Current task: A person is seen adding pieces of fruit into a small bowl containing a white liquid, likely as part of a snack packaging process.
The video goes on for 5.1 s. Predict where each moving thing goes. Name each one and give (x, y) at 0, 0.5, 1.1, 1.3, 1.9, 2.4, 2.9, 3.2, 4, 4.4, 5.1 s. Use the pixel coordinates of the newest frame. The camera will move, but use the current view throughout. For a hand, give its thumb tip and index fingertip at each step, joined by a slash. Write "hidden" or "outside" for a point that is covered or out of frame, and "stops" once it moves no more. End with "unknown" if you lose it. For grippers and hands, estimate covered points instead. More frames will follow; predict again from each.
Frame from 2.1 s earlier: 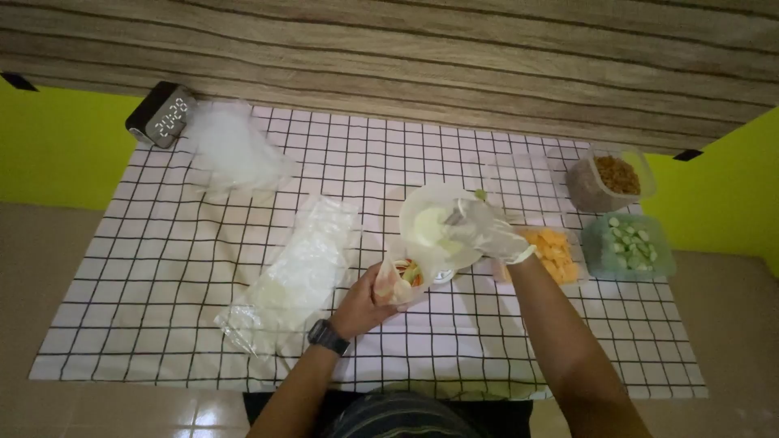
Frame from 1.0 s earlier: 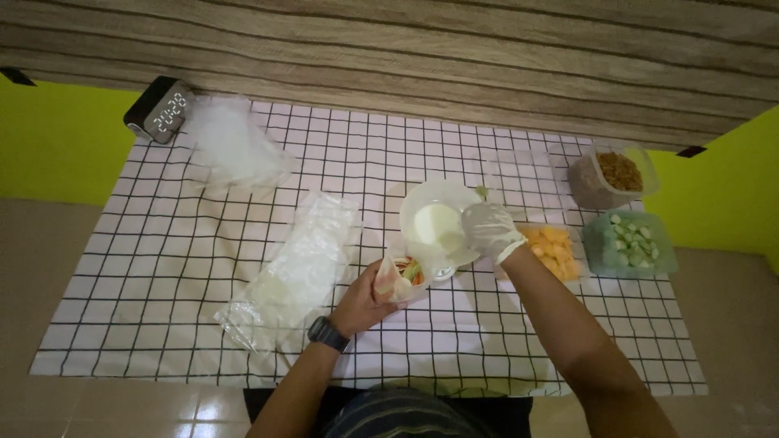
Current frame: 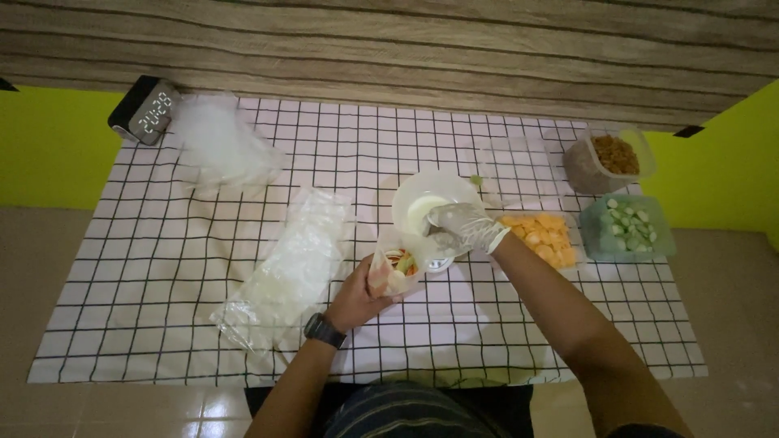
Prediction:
clear bag of mixed colorful snacks: (397, 268) (394, 266) (395, 266) (395, 266) (396, 265) (397, 265) (398, 265) (396, 266) (394, 275) (393, 284) (394, 292)
left hand: (400, 302)/(385, 255) (399, 300)/(383, 256) (399, 299)/(384, 257) (401, 300)/(384, 257) (400, 300)/(384, 255) (399, 300)/(384, 255) (402, 299)/(384, 254) (402, 299)/(386, 254) (388, 260)/(383, 271) (389, 265)/(394, 248) (382, 271)/(390, 254)
right hand: (426, 242)/(424, 216) (423, 218)/(426, 214) (425, 219)/(434, 204) (427, 249)/(420, 215) (431, 244)/(426, 222) (430, 220)/(436, 220) (410, 245)/(406, 232) (428, 227)/(418, 209) (419, 245)/(419, 240) (409, 253)/(418, 246) (415, 270)/(418, 264)

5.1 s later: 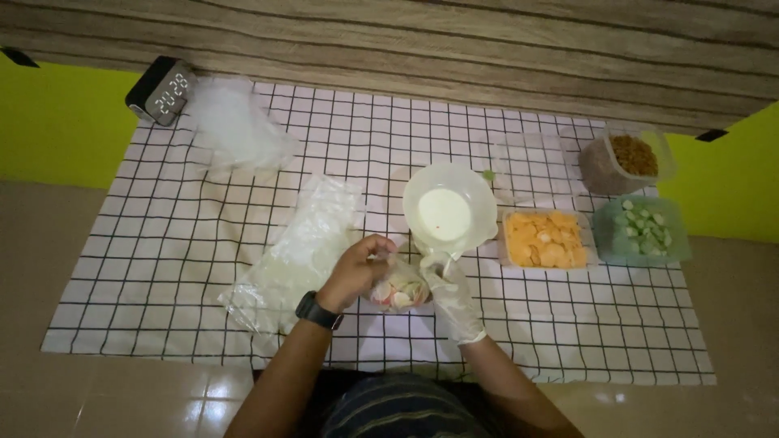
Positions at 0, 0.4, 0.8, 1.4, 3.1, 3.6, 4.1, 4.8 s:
clear bag of mixed colorful snacks: (399, 286) (399, 280) (397, 281) (397, 281) (382, 111) (373, 99) (414, 77) (414, 77)
left hand: (388, 265)/(397, 248) (386, 260)/(392, 246) (384, 260)/(389, 246) (368, 281)/(385, 257) (381, 136)/(374, 110) (376, 127)/(357, 94) (355, 126)/(337, 95) (324, 220)/(316, 192)
right hand: (421, 265)/(424, 260) (422, 267)/(410, 259) (407, 292)/(410, 263) (396, 301)/(404, 270) unknown

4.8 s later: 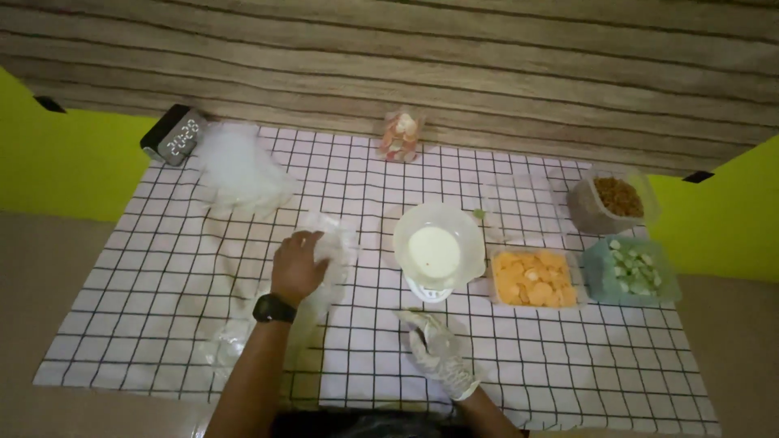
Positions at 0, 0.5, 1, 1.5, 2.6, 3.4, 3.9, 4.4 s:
stack of long clear plastic bags: (296, 285) (305, 277) (295, 254) (294, 247) stops
empty clear plastic bag: hidden hidden hidden hidden (383, 292) (403, 299) (412, 296) (416, 302)
left hand: (327, 258)/(320, 231) (345, 278)/(337, 244) (326, 254)/(317, 232) (304, 238)/(302, 233) (412, 353)/(397, 334) (378, 288)/(382, 277) (397, 284)/(407, 292) (401, 287)/(413, 286)
right hand: (411, 330)/(398, 311) (421, 324)/(408, 304) (422, 322)/(409, 303) (422, 323)/(410, 304) (411, 330)/(397, 287) (420, 299)/(420, 292) (429, 278)/(420, 277) (442, 275)/(419, 280)

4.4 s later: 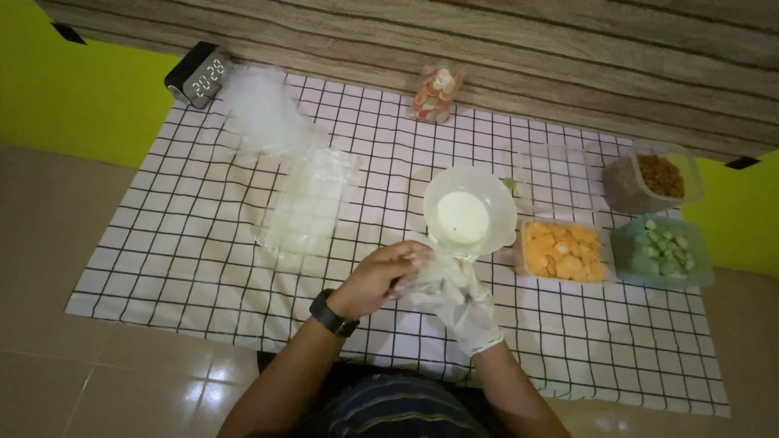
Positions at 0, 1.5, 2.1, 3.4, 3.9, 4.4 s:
empty clear plastic bag: (431, 275) (414, 260) (416, 275) (429, 279) (430, 283) (445, 270)
left hand: (416, 259)/(428, 258) (397, 282)/(405, 270) (400, 280)/(396, 265) (408, 268)/(410, 269) (408, 268)/(412, 265) (425, 286)/(427, 283)
right hand: (461, 249)/(436, 252) (417, 296)/(427, 289) (442, 293)/(441, 292) (454, 287)/(451, 292) (450, 293)/(445, 286) (469, 283)/(467, 277)

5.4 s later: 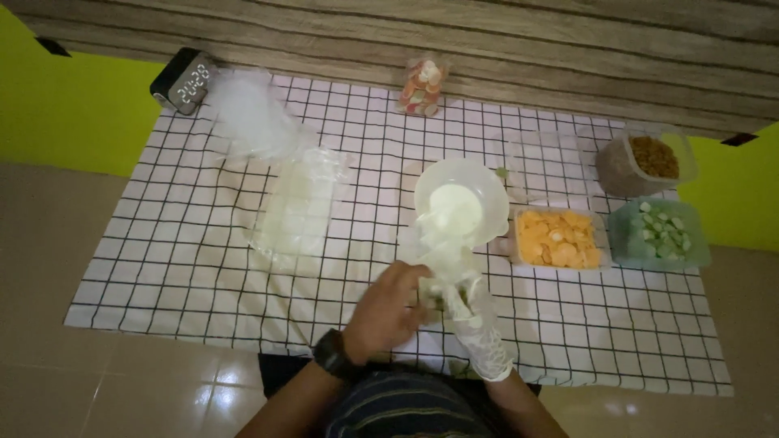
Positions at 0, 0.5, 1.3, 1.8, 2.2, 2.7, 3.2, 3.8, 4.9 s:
empty clear plastic bag: (443, 260) (427, 264) (406, 260) (408, 270) (405, 267) (413, 283) (422, 294) (410, 292) (406, 293)
left hand: (423, 301)/(429, 274) (414, 305)/(416, 278) (389, 273)/(387, 241) (393, 270)/(401, 243) (388, 268)/(398, 242) (399, 272)/(414, 252) (405, 285)/(419, 273) (392, 275)/(400, 268) (388, 273)/(397, 267)
right hand: (440, 278)/(438, 280) (420, 286)/(427, 285) (420, 291)/(425, 276) (415, 279)/(431, 263) (408, 288)/(416, 257) (414, 276)/(420, 264) (432, 282)/(435, 265) (531, 252)/(555, 222) (538, 255)/(559, 223)

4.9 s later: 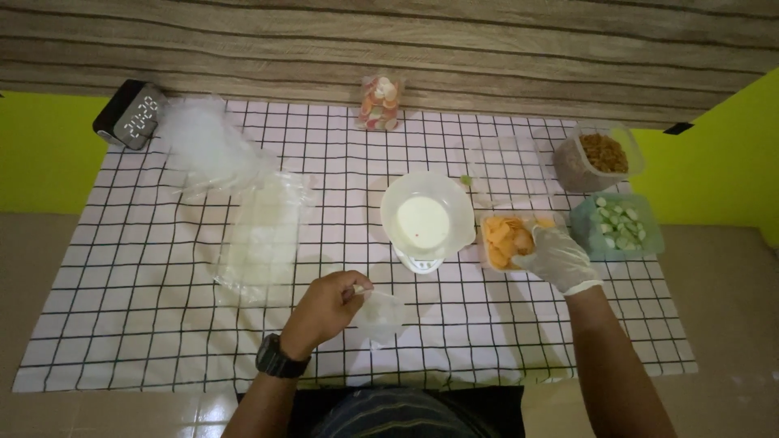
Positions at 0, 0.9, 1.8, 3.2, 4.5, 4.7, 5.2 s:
empty clear plastic bag: (380, 315) (375, 306) (374, 306) (373, 305) (366, 306) stops
handful of orange slices: hidden hidden (538, 241) (553, 243) (426, 219) (415, 226) (415, 226)
left hand: (360, 297)/(369, 290) (355, 288)/(364, 279) (356, 285)/(363, 279) (354, 288)/(362, 279) (344, 287)/(354, 279) stops
right hand: (507, 261)/(524, 227) (515, 252)/(525, 228) (529, 238)/(545, 238) (533, 233)/(555, 229) (420, 229)/(434, 215) (419, 208)/(428, 205) (496, 230)/(502, 214)

